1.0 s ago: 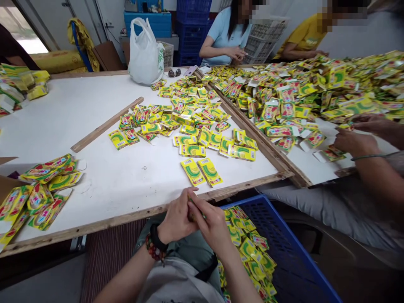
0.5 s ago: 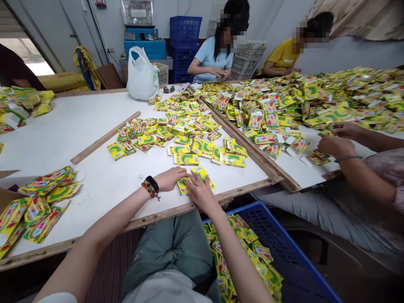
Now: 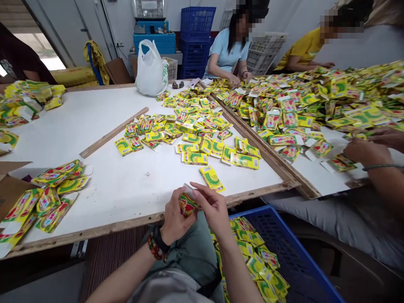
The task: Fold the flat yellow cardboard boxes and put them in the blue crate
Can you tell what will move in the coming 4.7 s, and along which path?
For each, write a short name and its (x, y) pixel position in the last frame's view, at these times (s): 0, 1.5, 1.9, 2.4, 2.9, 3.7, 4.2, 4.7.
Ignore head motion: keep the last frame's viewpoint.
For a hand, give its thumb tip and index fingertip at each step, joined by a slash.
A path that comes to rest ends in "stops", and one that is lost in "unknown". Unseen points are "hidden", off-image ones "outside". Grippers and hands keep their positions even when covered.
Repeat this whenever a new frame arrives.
yellow cardboard box: (188, 202) (207, 228) hidden hidden hidden hidden hidden hidden
yellow cardboard box: (211, 178) (211, 178) (209, 178) (192, 200) (192, 212) (196, 207) hidden hidden
yellow cardboard box: hidden hidden (217, 174) (217, 174) (217, 174) (217, 174) (216, 172) (193, 199)
left hand: (192, 210)/(183, 190) (215, 243)/(207, 205) (195, 207)/(203, 199) (199, 208)/(188, 183) (201, 217)/(193, 198) (198, 217)/(194, 197) (196, 207)/(202, 197) (201, 204)/(190, 182)
right hand: (191, 191)/(187, 184) (221, 227)/(214, 209) (210, 192)/(218, 177) (203, 202)/(193, 194) (196, 210)/(190, 196) (188, 211)/(194, 190) (214, 184)/(215, 169) (201, 197)/(200, 180)

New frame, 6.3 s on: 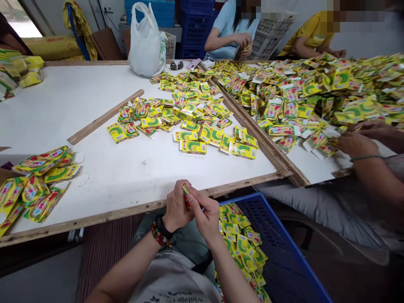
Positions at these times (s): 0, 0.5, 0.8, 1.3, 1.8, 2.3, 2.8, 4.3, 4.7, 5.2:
yellow cardboard box: (193, 146) (193, 146) (193, 146) (174, 157) (120, 182) stops
yellow cardboard box: hidden hidden hidden (199, 146) (184, 187) (183, 189) (181, 187) (192, 206) hidden hidden
yellow cardboard box: hidden hidden hidden hidden (149, 163) (149, 163) (149, 163) (149, 163) (154, 166) (173, 186)
yellow cardboard box: hidden hidden hidden (196, 158) (154, 183) stops
yellow cardboard box: hidden hidden hidden (185, 136) (155, 135) stops
left hand: (194, 200)/(190, 186) (196, 203)/(191, 186) (197, 201)/(195, 187) (186, 191)/(185, 181) (186, 190)/(178, 171) (188, 194)/(178, 174) (190, 194)/(181, 174) (189, 201)/(178, 171) (149, 170)/(154, 159) (184, 190)/(166, 173)
right hand: (187, 198)/(181, 185) (191, 205)/(182, 189) (236, 166)/(245, 154) (195, 150)/(197, 141) (181, 174)/(176, 174) (184, 182)/(182, 173) (179, 184)/(177, 172) (201, 204)/(193, 192) (177, 181)/(173, 164) (180, 204)/(173, 192)

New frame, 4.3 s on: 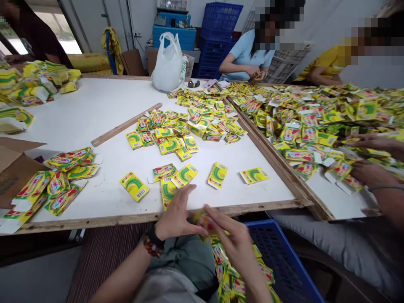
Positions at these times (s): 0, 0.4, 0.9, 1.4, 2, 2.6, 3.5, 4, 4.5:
yellow cardboard box: (134, 186) (134, 186) (134, 186) (134, 186) (134, 186) (144, 186) (191, 207) (188, 204) (184, 210)
yellow cardboard box: (163, 172) (169, 175) (186, 198) (196, 211) (189, 201) (252, 252) hidden hidden hidden
left hand: (199, 216)/(191, 184) (162, 178)/(168, 168) (195, 203)/(179, 184) (204, 216)/(195, 195) (194, 210)/(193, 194) (146, 197)/(148, 175) (192, 213)/(186, 190) (191, 214)/(186, 194) (192, 218)/(185, 199)
right hand: (213, 221)/(206, 207) (190, 193)/(187, 176) (192, 217)/(185, 204) (193, 212)/(190, 196) (189, 211)/(186, 193) (259, 238)/(258, 231) (196, 200)/(188, 194) (188, 209)/(187, 195) (181, 217)/(178, 202)

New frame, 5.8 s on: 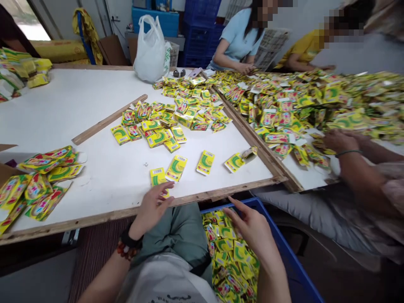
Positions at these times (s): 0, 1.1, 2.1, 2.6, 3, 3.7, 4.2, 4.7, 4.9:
yellow cardboard box: (158, 178) (158, 178) (158, 178) (152, 179) (169, 199) (178, 200) hidden hidden hidden
yellow cardboard box: (176, 168) (176, 168) (176, 168) (176, 168) (176, 168) (176, 168) (179, 157) (170, 190) (176, 193)
yellow cardboard box: (205, 162) (190, 201) (196, 214) hidden hidden hidden hidden hidden hidden
left hand: (175, 196)/(175, 182) (195, 207)/(188, 190) (190, 214)/(187, 189) (141, 191)/(156, 175) (178, 207)/(167, 184) (187, 208)/(181, 186) (181, 173)/(177, 156) (178, 188)/(158, 168) (184, 193)/(165, 176)
right hand: (220, 202)/(222, 192) (189, 199)/(188, 185) (204, 208)/(200, 198) (149, 187)/(153, 177) (178, 193)/(171, 191) (176, 194)/(172, 184) (200, 188)/(192, 172) (177, 194)/(172, 182) (188, 195)/(182, 189)

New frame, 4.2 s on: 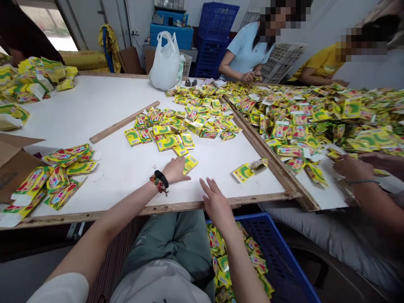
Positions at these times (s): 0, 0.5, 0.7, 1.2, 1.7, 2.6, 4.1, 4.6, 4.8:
yellow cardboard box: (188, 163) (179, 193) (185, 197) (187, 200) (184, 199) (190, 202) hidden hidden hidden
yellow cardboard box: (243, 173) (243, 173) (243, 173) (243, 173) (243, 173) (243, 173) (243, 173) (188, 185) (166, 181)
yellow cardboard box: (259, 165) (259, 165) (259, 165) (259, 165) (259, 165) (259, 165) (264, 165) (201, 167) (189, 188)
left hand: (189, 179)/(185, 162) (185, 193)/(167, 172) (191, 200)/(173, 181) (188, 208)/(184, 191) (189, 207)/(181, 190) (191, 211)/(188, 188) (198, 206)/(202, 197) (186, 192)/(179, 173) (191, 195)/(185, 172)
right hand: (206, 196)/(199, 179) (184, 199)/(180, 187) (195, 201)/(189, 195) (188, 199)/(180, 191) (180, 194)/(178, 186) (183, 207)/(183, 186) (251, 175)/(264, 164) (192, 166)/(188, 165) (190, 176)/(181, 175)

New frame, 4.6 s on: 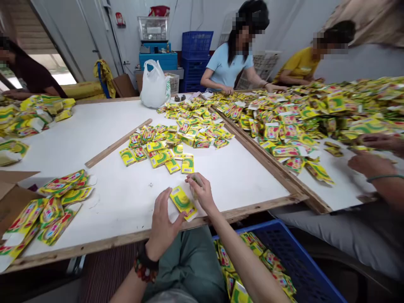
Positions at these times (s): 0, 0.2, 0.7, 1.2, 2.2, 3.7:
yellow cardboard box: (183, 202) (157, 202) (157, 202) (157, 202) (173, 214) (176, 219)
yellow cardboard box: (196, 180) (184, 206) (182, 220) (179, 214) hidden hidden
left hand: (182, 210)/(173, 190) (188, 213)/(178, 188) (189, 223)/(180, 202) (191, 221)/(186, 203) (184, 219)/(169, 197) (185, 225)/(176, 206)
right hand: (186, 180)/(183, 179) (182, 193)/(174, 192) (182, 216)/(176, 201) (178, 214)/(173, 201) (176, 212)/(175, 196) (176, 223)/(179, 200)

